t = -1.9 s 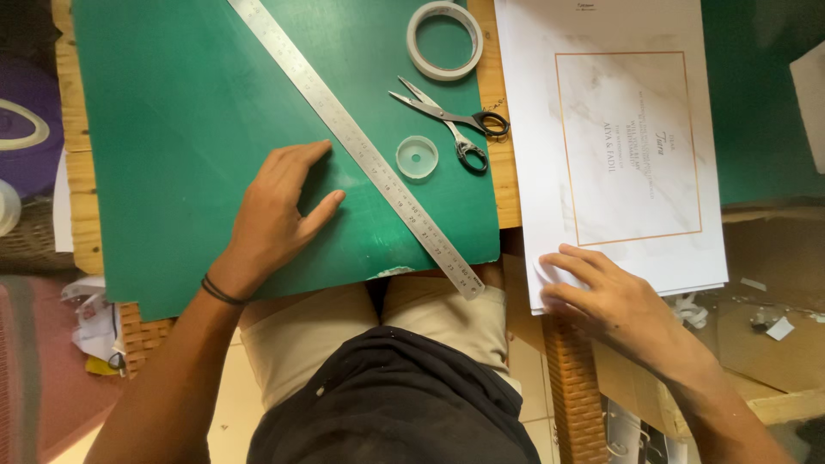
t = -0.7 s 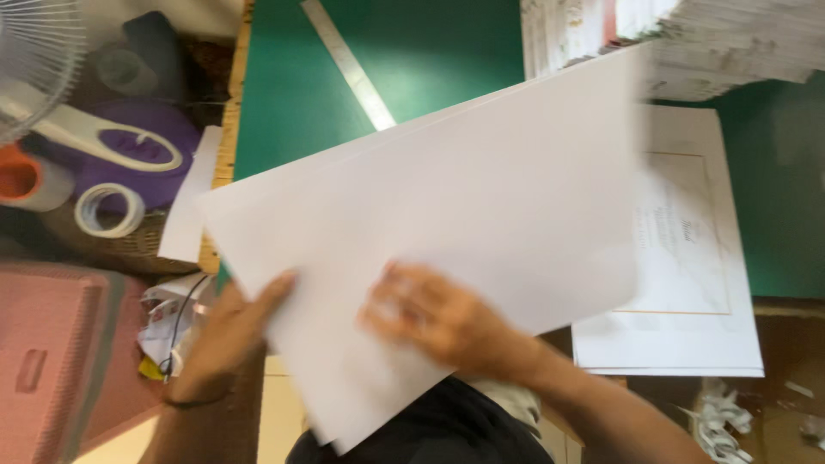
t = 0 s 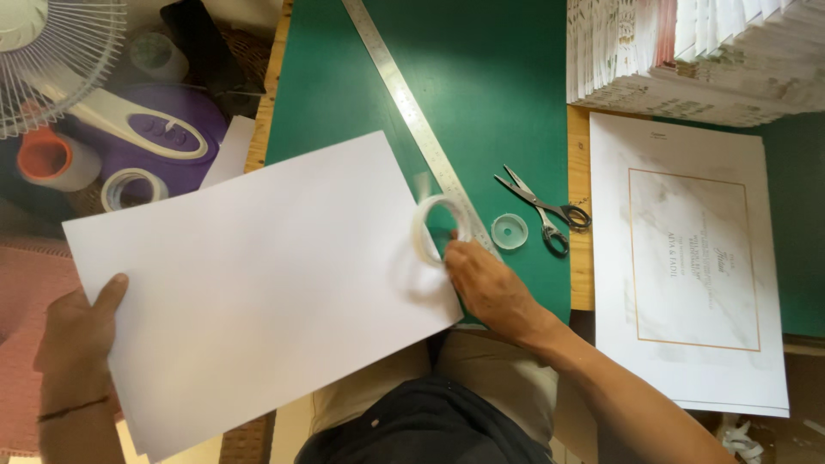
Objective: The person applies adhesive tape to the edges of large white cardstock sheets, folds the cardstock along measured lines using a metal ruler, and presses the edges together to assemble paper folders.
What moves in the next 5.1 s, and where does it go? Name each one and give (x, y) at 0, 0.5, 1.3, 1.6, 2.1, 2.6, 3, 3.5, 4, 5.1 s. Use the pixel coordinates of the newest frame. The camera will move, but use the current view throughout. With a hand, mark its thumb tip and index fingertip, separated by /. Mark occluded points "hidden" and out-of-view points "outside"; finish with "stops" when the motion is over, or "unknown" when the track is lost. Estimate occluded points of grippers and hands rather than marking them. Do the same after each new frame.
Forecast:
white printed cardstock sheets with gold border: (264, 284) (305, 255) (305, 255) (305, 255) (305, 255) (305, 255) (305, 255) (305, 255) (305, 255) (300, 260)
thin white tape roll: (441, 232) (469, 305) (489, 341) (490, 345) (492, 347) (492, 349) (488, 344) (509, 332) (484, 326) (473, 276)
black-handled scissors: (544, 209) (544, 209) (544, 209) (544, 209) (544, 209) (544, 209) (544, 209) (544, 209) (536, 195) (540, 257)
small clear round plastic cap: (509, 231) (509, 231) (509, 231) (509, 231) (509, 231) (509, 231) (509, 231) (509, 231) (540, 183) (537, 171)
left hand: (120, 280)/(120, 284) (230, 234)/(224, 208) (381, 106)/(375, 85) (383, 110)/(379, 91) (382, 112)/(364, 79) (381, 106)/(365, 87) (384, 107)/(375, 89) (473, 338)/(480, 293) (470, 297)/(478, 279) (457, 259)/(455, 270)
right hand: (450, 265)/(448, 253) (479, 354)/(470, 338) (491, 344)/(483, 323) (493, 337)/(481, 327) (495, 338)/(482, 328) (492, 338)/(482, 326) (482, 334)/(476, 317) (496, 332)/(494, 311) (531, 205)/(537, 196) (576, 270)/(545, 245)

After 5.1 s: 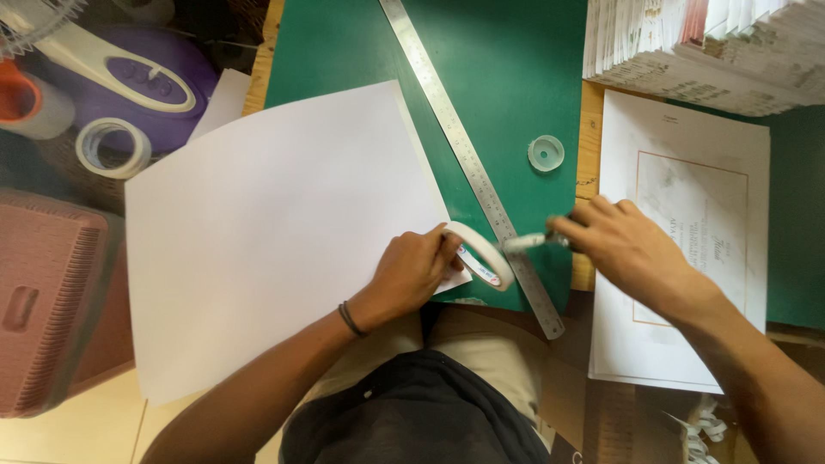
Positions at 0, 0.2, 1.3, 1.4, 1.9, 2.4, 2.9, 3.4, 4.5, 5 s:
thin white tape roll: (478, 255) (499, 334) (487, 308) (484, 324) (489, 321) (490, 319) (492, 330) (474, 313) (467, 291) (483, 220)
black-handled scissors: (544, 240) (547, 205) (544, 201) (544, 201) (544, 201) (544, 201) (544, 201) (544, 201) (536, 228) (549, 213)
left hand: (461, 237)/(457, 248) (474, 306)/(469, 294) (403, 111)/(402, 84) (382, 79)/(377, 50) (382, 83)/(377, 58) (386, 77)/(370, 54) (418, 191)/(438, 169) (452, 290)/(463, 273) (456, 268)/(447, 265) (458, 268)/(445, 260)
right hand: (578, 255)/(549, 228) (549, 243)/(559, 220) (472, 342)/(483, 295) (470, 338)/(474, 308) (479, 323)/(469, 308) (479, 320)/(466, 310) (472, 323)/(465, 303) (537, 260)/(540, 242) (563, 259)/(560, 218) (511, 263)/(506, 255)

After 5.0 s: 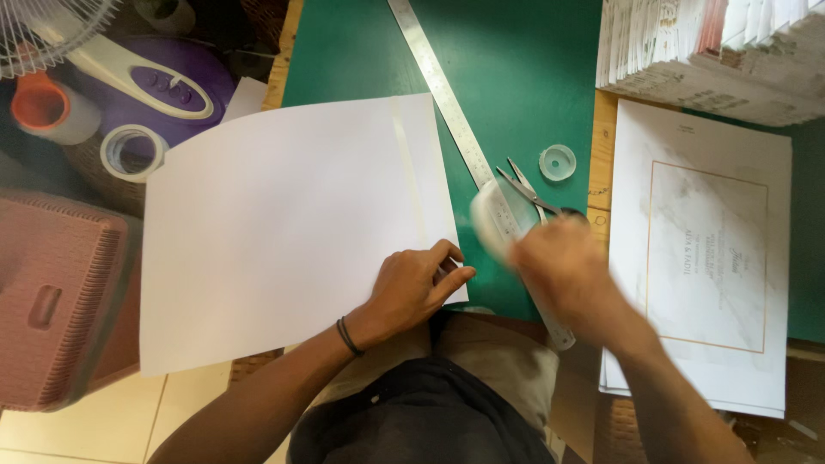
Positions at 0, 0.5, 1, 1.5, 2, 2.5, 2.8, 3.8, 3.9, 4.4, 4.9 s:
white printed cardstock sheets with gold border: (303, 226) (300, 234) (346, 232) (343, 233) (456, 208) (468, 292) (469, 325) (366, 268) (371, 261) (403, 240) (408, 246)
thin white tape roll: (496, 223) (555, 151) stops
left hand: (469, 271)/(456, 264) (410, 322)/(431, 263) (165, 248)/(174, 233) (169, 324)/(190, 331) (228, 232)/(188, 168) (271, 174)/(261, 120) (236, 201)/(269, 162) (228, 85)/(228, 123) (233, 98)/(236, 131) (293, 80)/(293, 104) (350, 100)/(344, 72)
right hand: (522, 267)/(516, 259) (458, 269)/(455, 242) (597, 288)/(578, 271) (399, 332)/(364, 346) (580, 216)/(576, 196) (670, 249)/(663, 233) outside/(784, 227) (425, 89)/(432, 91) (425, 93)/(430, 84) (402, 79)/(394, 65) (374, 105)/(363, 94)

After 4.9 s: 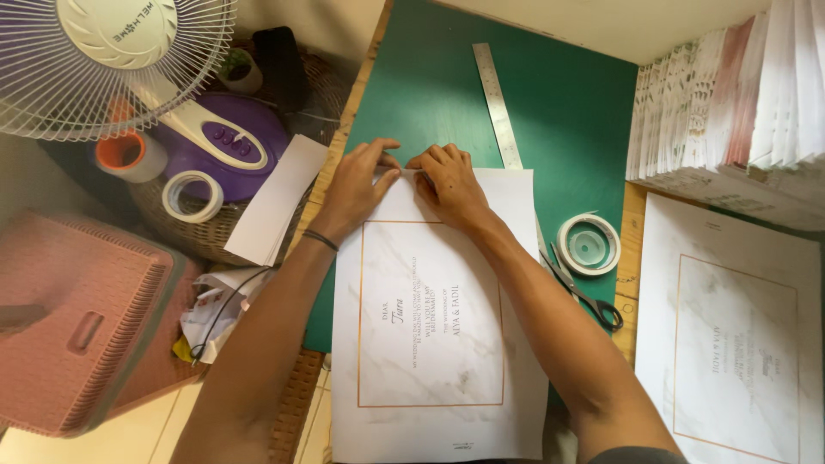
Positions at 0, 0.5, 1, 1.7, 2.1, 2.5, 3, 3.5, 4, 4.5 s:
left hand: (399, 172)/(397, 147) (374, 206)/(351, 165) (370, 209)/(362, 177) (380, 213)/(367, 183) (386, 213)/(368, 184) (382, 211)/(368, 182) (385, 213)/(366, 176) (382, 185)/(362, 164) (371, 182)/(377, 142) (393, 199)/(368, 153)
right hand: (419, 177)/(411, 167) (485, 193)/(488, 180) (398, 203)/(381, 181) (355, 154)/(357, 142) (354, 148)/(361, 133) (368, 141)/(373, 137) (652, 319)/(660, 304) (660, 317)/(680, 294) (393, 178)/(394, 169) (505, 176)/(512, 177)

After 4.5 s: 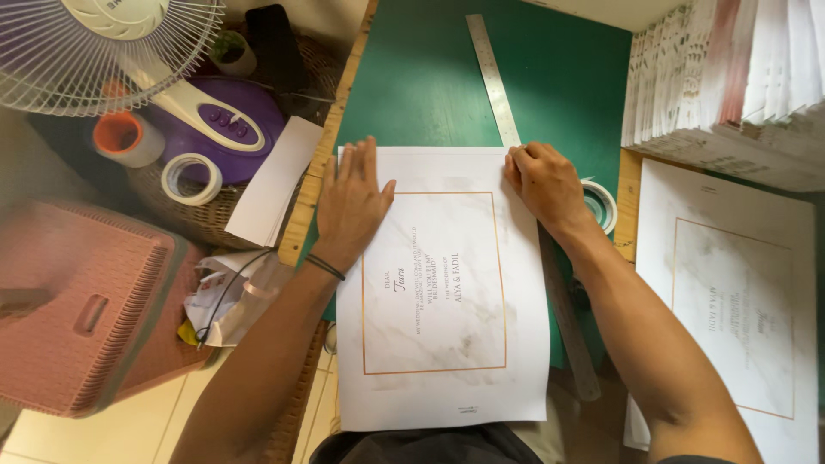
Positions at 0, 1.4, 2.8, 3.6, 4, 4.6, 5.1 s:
left hand: (394, 185)/(367, 138) (344, 175)/(344, 159) (391, 178)/(382, 142) (369, 191)/(354, 155) (386, 193)/(358, 156) stops
right hand: (506, 157)/(512, 158) (505, 147)/(521, 103) (437, 163)/(443, 158) (370, 153)/(360, 143) (350, 133)/(351, 125) (356, 126)/(360, 126) (347, 136)/(352, 131)

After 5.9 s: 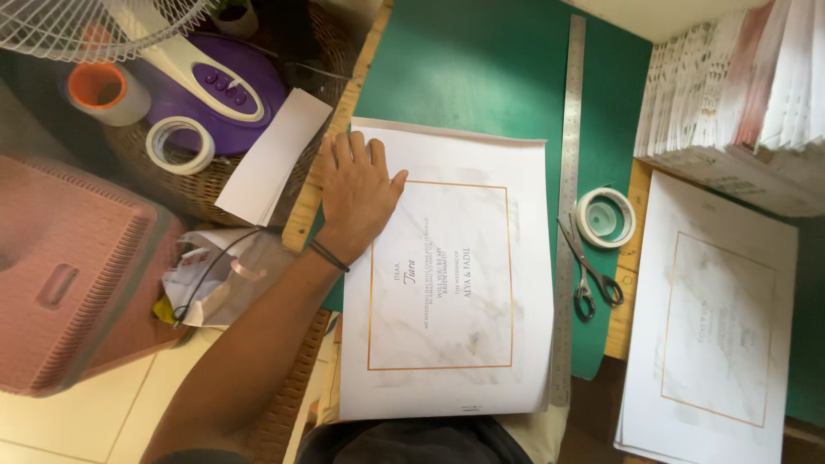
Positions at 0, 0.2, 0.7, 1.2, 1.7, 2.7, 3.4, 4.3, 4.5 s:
white printed cardstock sheets with gold border: (446, 271) (448, 270) (438, 267) (438, 268) (436, 270) (436, 269) (432, 271) (437, 193) (437, 193)
long metal ruler: (567, 187) (567, 187) (567, 187) (567, 187) (567, 187) (567, 187) (567, 187) (494, 173) (489, 170)
left hand: (405, 174)/(372, 152) (408, 174)/(374, 147) (400, 173)/(367, 137) (397, 179)/(364, 147) (401, 179)/(364, 145) (397, 141)/(379, 99) (398, 174)/(363, 131) (454, 317)/(445, 216) (462, 163)/(431, 102)
right hand: (622, 260)/(632, 243) (626, 268)/(635, 252) (419, 140)/(421, 112) (409, 142)/(414, 119) (408, 140)/(414, 119) (423, 142)/(417, 130) (492, 177)/(511, 177) (474, 362)/(485, 304) (471, 346)/(482, 302)

